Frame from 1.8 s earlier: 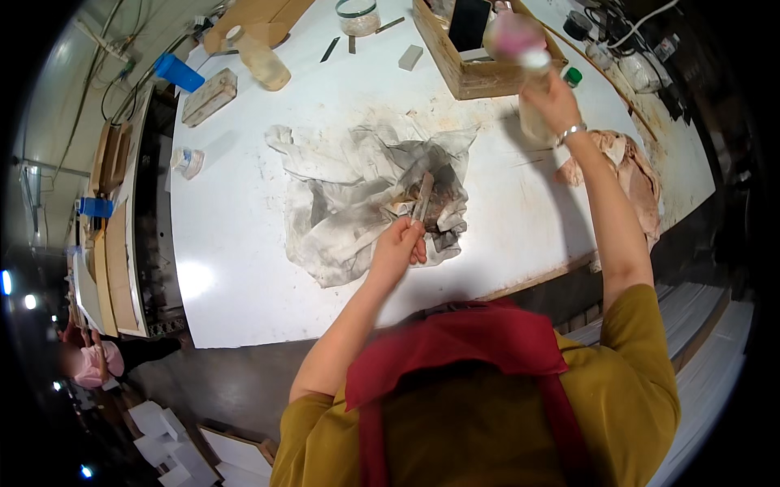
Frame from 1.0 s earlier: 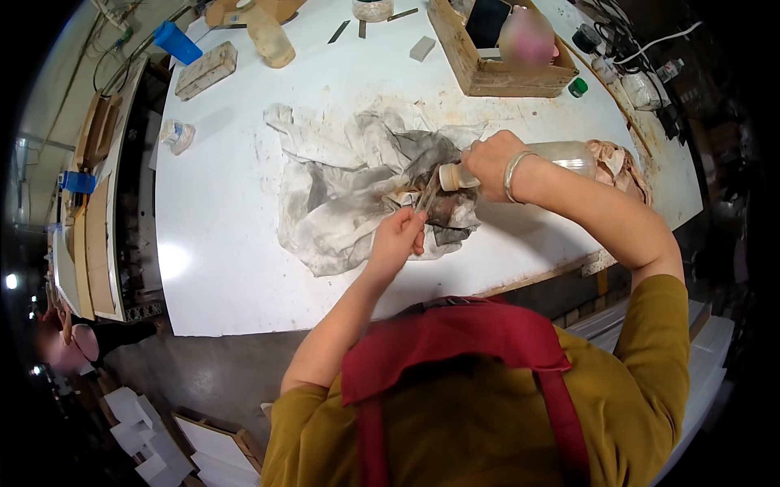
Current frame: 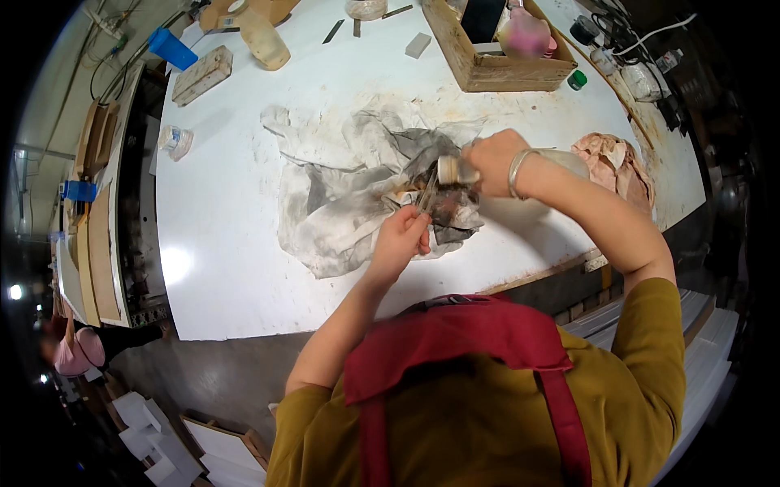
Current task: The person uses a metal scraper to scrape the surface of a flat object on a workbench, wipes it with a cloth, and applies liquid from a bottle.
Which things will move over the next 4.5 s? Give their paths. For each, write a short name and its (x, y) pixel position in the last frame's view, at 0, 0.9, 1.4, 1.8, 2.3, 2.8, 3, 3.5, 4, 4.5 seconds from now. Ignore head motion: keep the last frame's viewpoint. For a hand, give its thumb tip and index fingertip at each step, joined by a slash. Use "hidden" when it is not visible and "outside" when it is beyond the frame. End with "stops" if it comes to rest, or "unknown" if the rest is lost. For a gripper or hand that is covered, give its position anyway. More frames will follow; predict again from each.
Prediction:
clear plastic bottle with white cap: (526, 170) (539, 106) stops
shiny flat metal blade: (429, 194) (426, 197) (435, 199) (429, 217) (396, 224) (426, 234) (384, 253) (426, 203) (405, 264) (422, 204)
left hand: (426, 215)/(429, 226) (424, 224)/(430, 234) (433, 233)/(442, 232) (428, 249)/(432, 258) (394, 256)/(398, 271) (423, 256)/(423, 270) (384, 274)/(386, 289) (422, 239)/(425, 250) (389, 292)/(386, 308) (416, 241)/(420, 251)
right hand: (480, 183)/(479, 162) (481, 187)/(486, 174) (438, 217)/(435, 218) (430, 211)/(432, 217) (446, 201)/(438, 201) (435, 200)/(433, 204) (455, 178)/(450, 181) (426, 212)/(423, 218) (443, 194)/(439, 198) (421, 215)/(416, 218)

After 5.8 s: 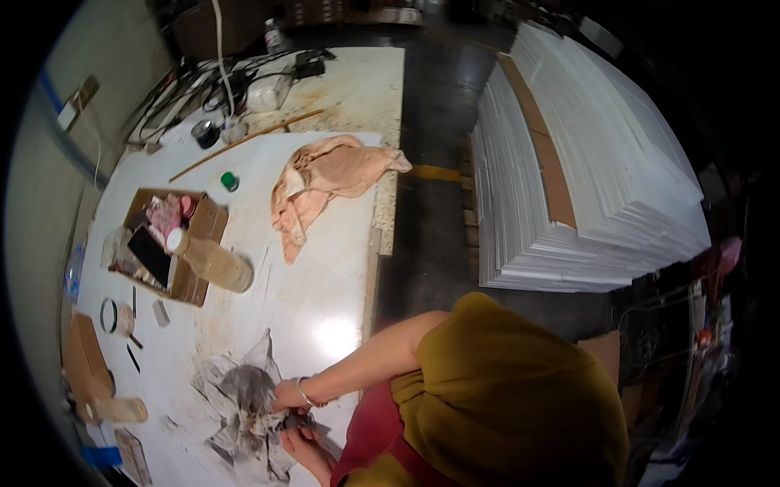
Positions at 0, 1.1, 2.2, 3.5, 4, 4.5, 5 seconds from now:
stained white cloth: (247, 408) (232, 411) (238, 405) (257, 429) (248, 443) (253, 435) (250, 434)
shiny flat metal blade: (275, 422) (289, 430) (269, 429) (300, 450) (262, 430) (292, 421) (268, 449)
left hand: (288, 427)/(290, 430) (293, 439)/(297, 436) (284, 433)/(287, 436) (316, 470)/(322, 479) (284, 441)/(297, 444) (316, 441)/(327, 446) (290, 465)/(305, 467)
right hand: (273, 413)/(283, 412) (260, 408)/(267, 407) (263, 422)/(267, 416) (275, 416)/(291, 418) (293, 409)/(288, 412) (293, 414)/(297, 415) (297, 398)/(296, 399)

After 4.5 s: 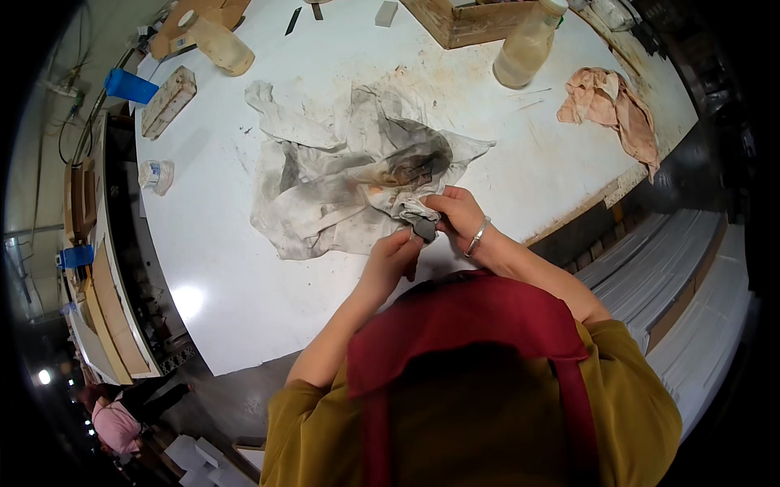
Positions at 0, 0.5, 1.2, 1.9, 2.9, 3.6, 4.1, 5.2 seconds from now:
clear plastic bottle with white cap: (526, 46) (526, 46) (526, 46) (526, 46) (526, 46) (526, 46) (526, 46) (510, 113)
shiny flat metal blade: (424, 201) (374, 199) (392, 174) (334, 165) (417, 146) (393, 149) (377, 151) (408, 154)
left hand: (419, 241)/(421, 255) (374, 235)/(381, 252) (393, 206)/(402, 218) (338, 200)/(351, 209) (412, 168)/(418, 180) (410, 183)/(417, 195) (365, 178)/(370, 196) (400, 176)/(403, 194)
right hand: (424, 196)/(425, 201) (450, 190)/(444, 189) (482, 157)/(473, 148) (484, 112)/(482, 116) (442, 144)/(427, 149) (415, 166)/(411, 169) (538, 30)/(568, 19) (477, 133)/(468, 120)

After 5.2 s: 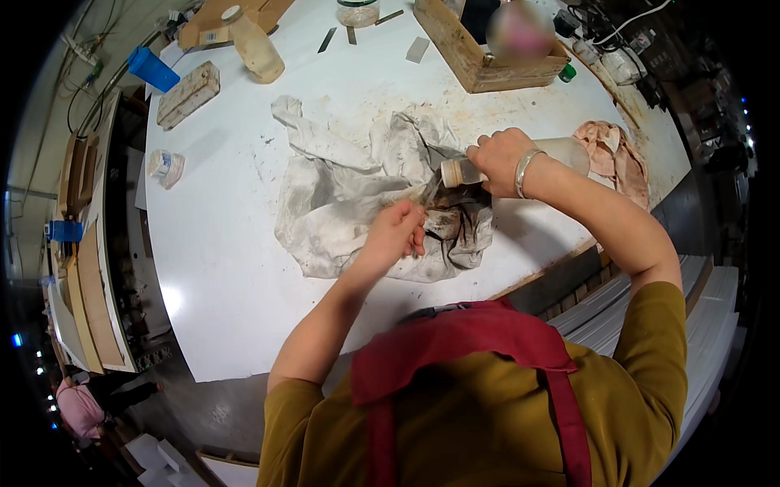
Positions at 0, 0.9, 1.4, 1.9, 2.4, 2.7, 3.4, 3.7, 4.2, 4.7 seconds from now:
clear plastic bottle with white cap: (526, 162) (525, 149) (558, 130) stops
stained white cloth: (378, 195) (378, 195) (378, 195) (381, 201) (369, 206) (370, 207) (371, 205) (366, 208) (368, 204) (373, 199)
shiny flat metal blade: (430, 189) (429, 203) (419, 201) (420, 189) (419, 203) (419, 211) (418, 233) (393, 195) (418, 215) (420, 213)
left hand: (421, 208)/(420, 225) (418, 230)/(419, 248) (416, 231)/(423, 241) (418, 215)/(422, 227) (429, 208)/(438, 215) (420, 217)/(429, 226) (409, 258)/(410, 275) (395, 229)/(403, 242) (417, 238)/(424, 251) (429, 237)/(429, 252)
right hand: (494, 177)/(487, 164) (501, 151)/(508, 126) (564, 140)/(576, 115) (448, 172)/(444, 171) (433, 193)/(425, 201) (428, 187)/(421, 194) (441, 181)/(435, 187) (435, 196)/(423, 201) (429, 194)/(421, 195) (445, 178)/(429, 184)

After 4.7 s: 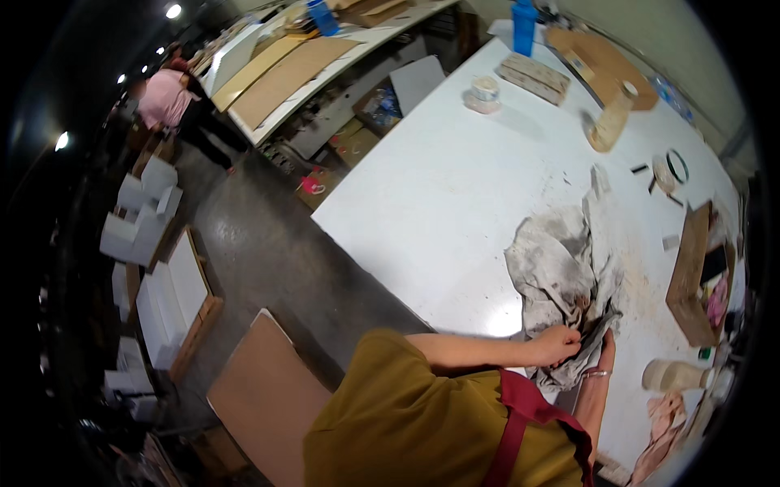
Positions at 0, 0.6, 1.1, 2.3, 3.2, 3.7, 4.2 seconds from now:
stained white cloth: (564, 286) (587, 276) (574, 274) (575, 266) (575, 288) (570, 282) (567, 283)
shiny flat metal blade: (591, 329) (584, 324) (552, 314) (556, 339) (593, 319) hidden hidden
left hand: (579, 346)/(567, 354) (570, 340)/(561, 349) (545, 342)/(541, 351) (545, 361)/(543, 367) (579, 341)/(576, 349) (585, 349)/(580, 358) (580, 347)/(574, 357)
right hand: (607, 327)/(595, 318) (634, 314)/(619, 310) (627, 329)/(616, 320) (606, 321)/(602, 308) (622, 340)/(613, 325) (597, 336)/(591, 333) (594, 331)/(588, 327)

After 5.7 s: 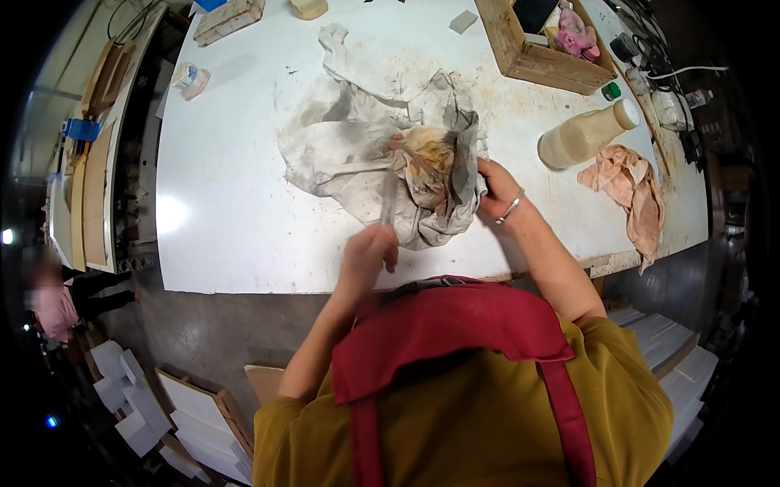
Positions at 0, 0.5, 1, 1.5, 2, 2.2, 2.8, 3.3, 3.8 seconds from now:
shiny flat metal blade: (389, 198) (394, 178) (393, 173) (403, 170) (477, 181) (480, 181) (460, 182) (439, 166) (443, 218)
brown-stained flat metal blade: hidden hidden hidden hidden (415, 161) (405, 159) (374, 155) (409, 174) (432, 187)
left hand: (388, 225)/(395, 248) (397, 207)/(407, 222) (381, 193)/(367, 189) (397, 194)/(394, 204) (422, 200)/(420, 194) (419, 182)/(426, 173) (363, 160)/(356, 164) (402, 203)/(413, 213) (426, 212)/(432, 223)
right hand: (465, 159)/(451, 157) (496, 170)/(514, 143) (488, 190)/(495, 162) (446, 206)/(430, 202) (483, 184)/(486, 190) (483, 185)/(487, 193) (476, 191)/(476, 191) (455, 187)/(463, 182) (464, 230)/(464, 224)

